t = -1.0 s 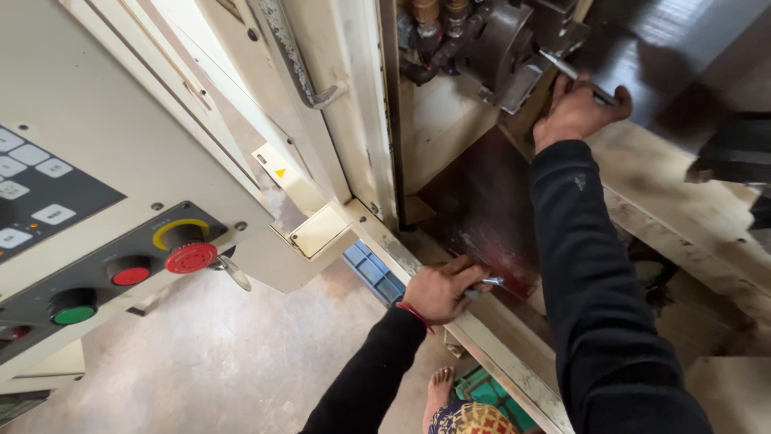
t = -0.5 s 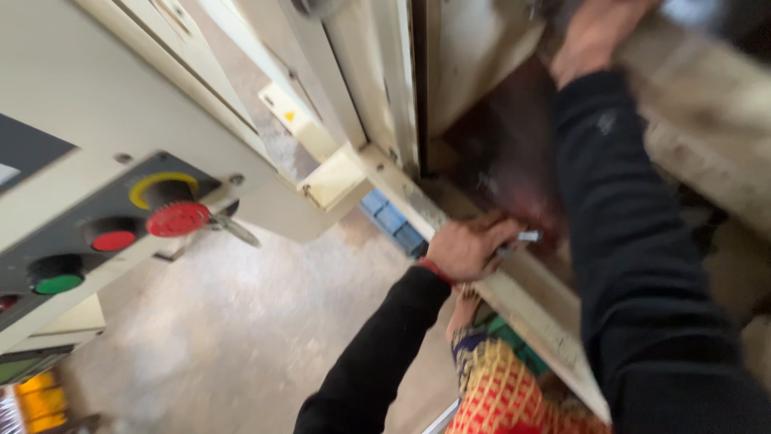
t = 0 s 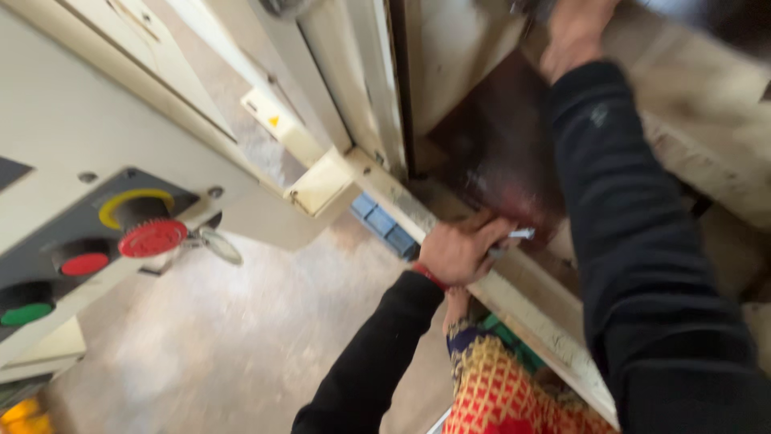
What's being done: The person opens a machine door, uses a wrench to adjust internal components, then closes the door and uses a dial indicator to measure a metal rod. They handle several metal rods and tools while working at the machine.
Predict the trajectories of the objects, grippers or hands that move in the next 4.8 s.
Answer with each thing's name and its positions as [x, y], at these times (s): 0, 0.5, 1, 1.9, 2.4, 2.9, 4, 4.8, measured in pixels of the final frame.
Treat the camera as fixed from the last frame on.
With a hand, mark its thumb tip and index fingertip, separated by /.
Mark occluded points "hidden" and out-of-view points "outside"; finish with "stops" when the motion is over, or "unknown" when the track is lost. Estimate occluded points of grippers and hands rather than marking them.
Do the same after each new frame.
steel rod: [513, 235] [515, 229] [498, 237] outside outside outside hidden outside
left hand: [494, 252]/[514, 220] [496, 246]/[514, 219] [487, 235]/[497, 220] outside outside outside outside outside

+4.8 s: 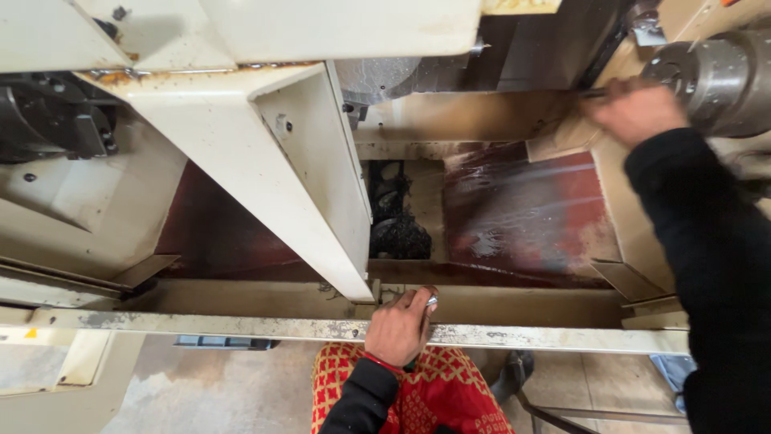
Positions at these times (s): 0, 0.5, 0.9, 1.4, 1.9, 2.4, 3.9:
steel rod: [602, 93] [615, 89] [627, 85] [645, 80] [645, 80] [645, 80] hidden
steel rod: [430, 304] [432, 301] [430, 310] [432, 299] [425, 298] [438, 303] outside
left hand: [430, 307]/[428, 292] [432, 304]/[432, 289] [430, 309]/[431, 296] [431, 302]/[428, 289] [424, 300]/[421, 290] [438, 301]/[433, 292] outside

